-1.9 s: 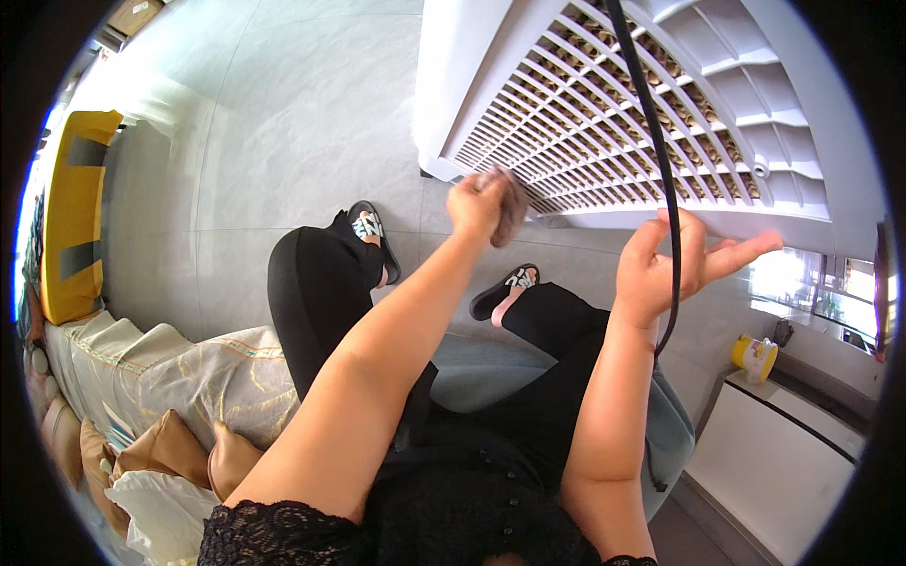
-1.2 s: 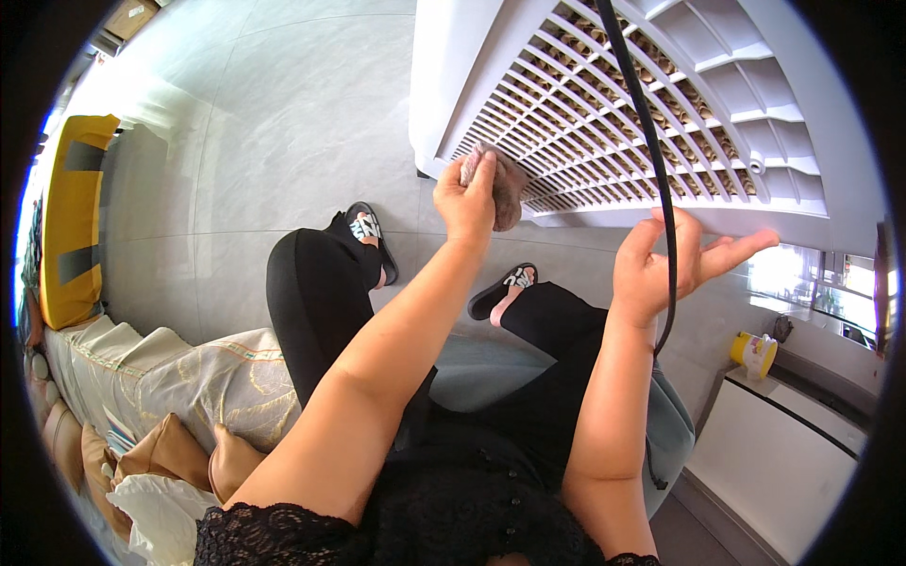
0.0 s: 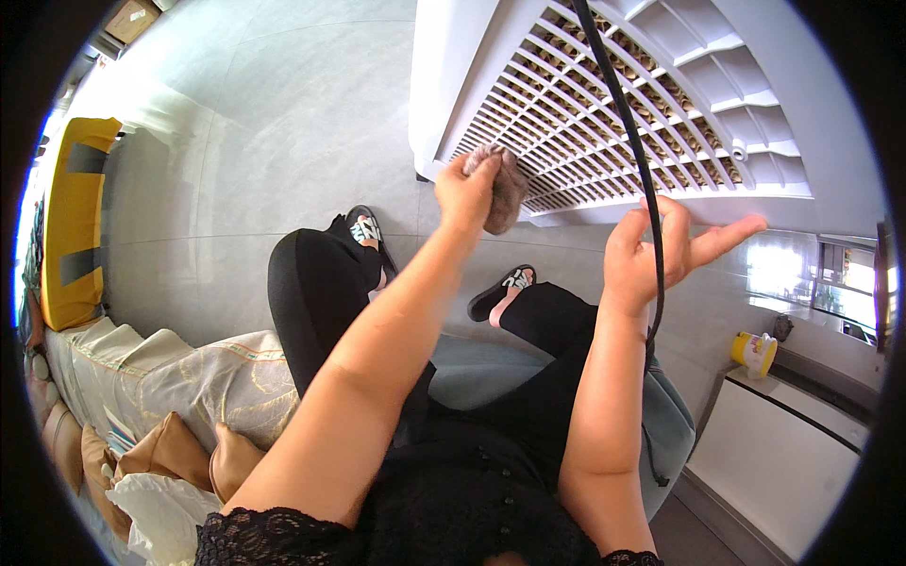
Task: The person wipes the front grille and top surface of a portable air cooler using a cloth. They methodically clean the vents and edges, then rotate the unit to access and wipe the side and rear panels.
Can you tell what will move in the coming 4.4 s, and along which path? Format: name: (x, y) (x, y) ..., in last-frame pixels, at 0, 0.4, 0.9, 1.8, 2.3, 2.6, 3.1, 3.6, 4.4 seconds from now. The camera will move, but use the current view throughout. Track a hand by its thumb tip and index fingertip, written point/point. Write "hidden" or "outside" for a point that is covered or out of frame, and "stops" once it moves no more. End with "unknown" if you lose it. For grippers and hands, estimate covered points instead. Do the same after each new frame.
brownish-pink cleaning cloth: (504, 190) (536, 241) (548, 242) (501, 218) (522, 228) (564, 238) (491, 265) (490, 277) (388, 304)
left hand: (493, 160)/(492, 159) (550, 215)/(538, 214) (556, 213)/(549, 210) (497, 181)/(501, 185) (522, 208)/(514, 210) (572, 238)/(559, 234) (505, 244)/(492, 232) (506, 256)/(492, 245) (373, 274)/(381, 261)

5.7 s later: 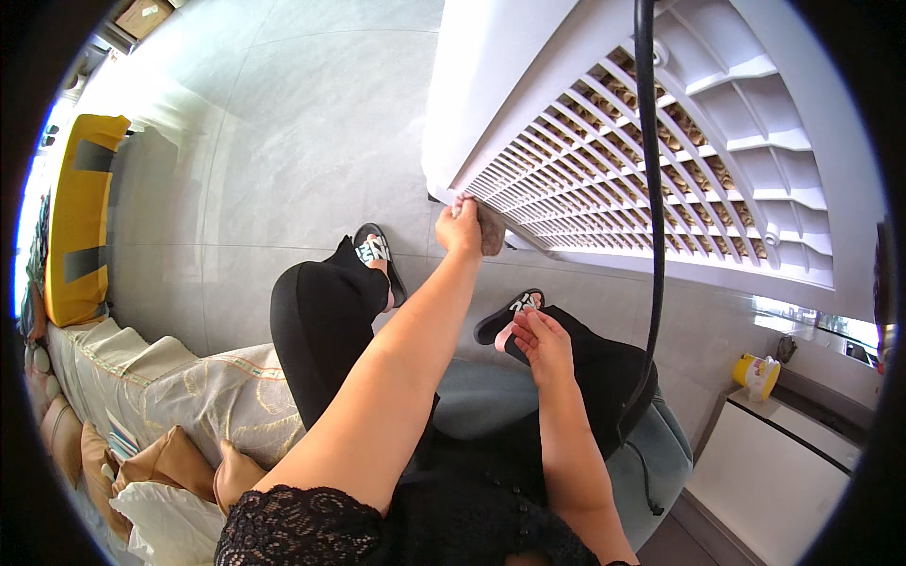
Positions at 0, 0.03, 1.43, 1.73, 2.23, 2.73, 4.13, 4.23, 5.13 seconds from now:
brownish-pink cleaning cloth: (487, 228) (492, 233) (497, 227) (551, 254) (505, 225) (480, 228) (500, 241) (478, 215) (528, 255)
left hand: (470, 199)/(468, 206) (472, 201)/(471, 207) (473, 199)/(482, 201) (549, 231)/(547, 237) (491, 201)/(487, 193) (484, 216)/(482, 212) (498, 211)/(499, 207) (475, 206)/(477, 197) (517, 226)/(521, 232)
right hand: (532, 315)/(525, 312) (531, 315)/(523, 312) (576, 275)/(599, 266) (567, 267)/(595, 265) (569, 282)/(586, 273) (552, 293)/(565, 282) (537, 295)/(541, 285) (535, 291)/(540, 282) (546, 302)/(551, 293)

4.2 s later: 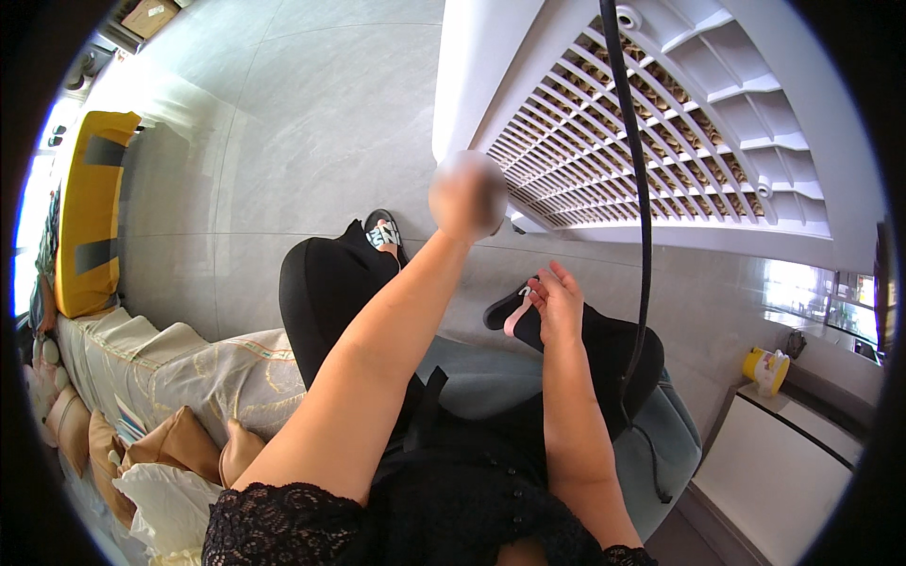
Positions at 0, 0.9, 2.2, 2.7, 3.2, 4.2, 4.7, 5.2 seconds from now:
brownish-pink cleaning cloth: (488, 198) (537, 237) (542, 243) (530, 240) (521, 259) (536, 261) (554, 247) (534, 215)
left hand: (486, 190)/(488, 181) (527, 209)/(530, 215) (539, 216)/(539, 218) (529, 214)/(518, 217) (542, 235)/(531, 228) (538, 246)/(541, 244) (555, 225)/(555, 220) (518, 195)/(518, 189)
right hand: (543, 272)/(548, 264) (554, 283)/(560, 275) (560, 293)/(563, 285) (558, 293)/(561, 287) (547, 289)/(549, 282) (546, 295)/(547, 287) (540, 295)/(538, 290) (542, 298)/(537, 291)

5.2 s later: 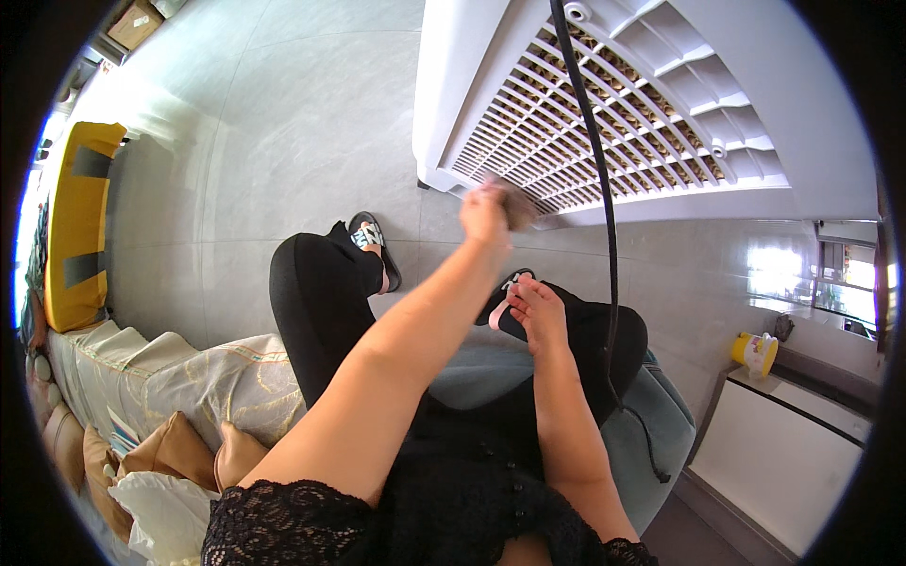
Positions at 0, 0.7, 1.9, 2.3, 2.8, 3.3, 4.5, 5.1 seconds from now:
brownish-pink cleaning cloth: (511, 207) (545, 209) (507, 157) (490, 222) (476, 196) (460, 189) (504, 293) (517, 221)
left hand: (496, 188)/(495, 183) (546, 194)/(534, 186) (497, 142)/(477, 144) (480, 197)/(475, 201) (394, 150)/(389, 153) (410, 143)/(413, 150) unknown
right hand: (524, 285)/(518, 279) (516, 280)/(512, 273) (511, 281)/(508, 274) (515, 247)/(521, 238) (507, 162)/(492, 167) (482, 177)/(463, 161) (530, 281)/(517, 271) (515, 218)/(510, 208)

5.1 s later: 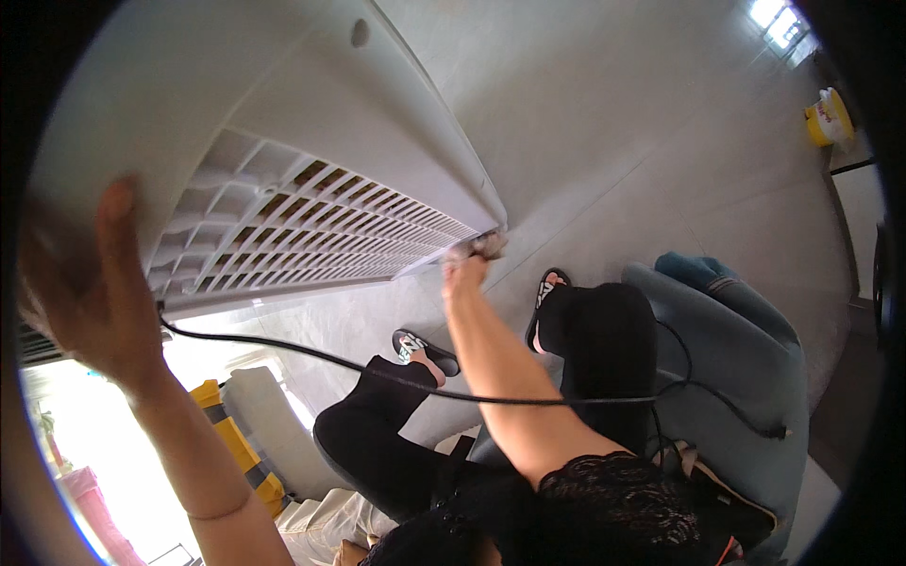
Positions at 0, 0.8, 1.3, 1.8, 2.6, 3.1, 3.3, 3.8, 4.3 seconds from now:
brownish-pink cleaning cloth: (481, 249) (429, 269) (375, 429) (606, 401) (453, 346) (272, 249) (419, 305) hidden hidden
left hand: (126, 209)/(48, 201) (71, 232)/(35, 267) unknown
right hand: (476, 249)/(466, 246) (433, 260)/(427, 257) (376, 426)/(357, 424) (617, 410)/(581, 371) (379, 311)/(406, 247) (189, 235)/(168, 164) (356, 309)/(350, 247) unknown

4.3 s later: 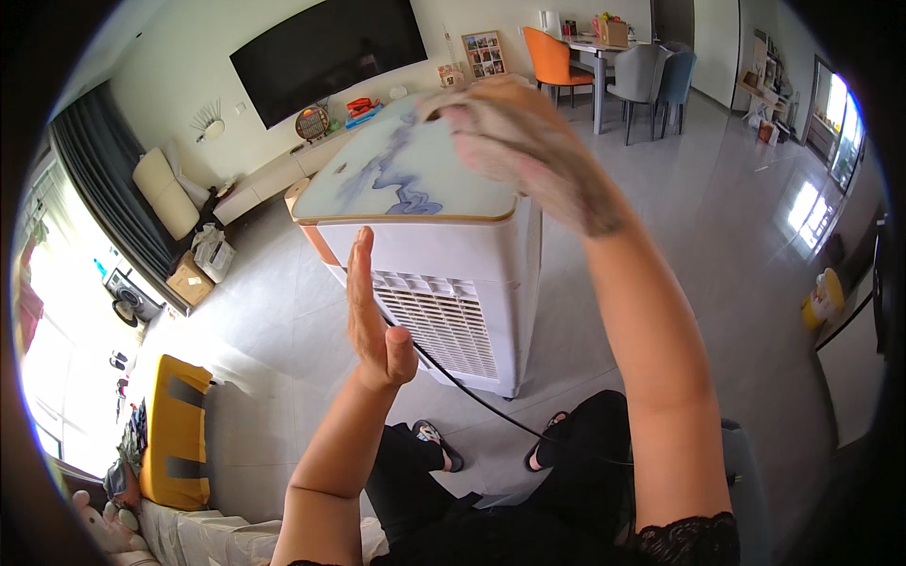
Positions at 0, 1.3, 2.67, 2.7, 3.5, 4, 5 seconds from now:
brownish-pink cleaning cloth: (524, 153) (508, 286) (506, 281) (503, 280) (504, 264) (508, 267) (506, 261)
left hand: (399, 338)/(359, 241) (438, 247)/(425, 211) (459, 248)/(426, 211) stops
right hand: (463, 151)/(445, 143) (514, 258)/(520, 250) (513, 245)/(521, 244) (515, 243)/(521, 243) (504, 239)/(520, 237) (516, 242)/(527, 243) (516, 258)/(511, 229)

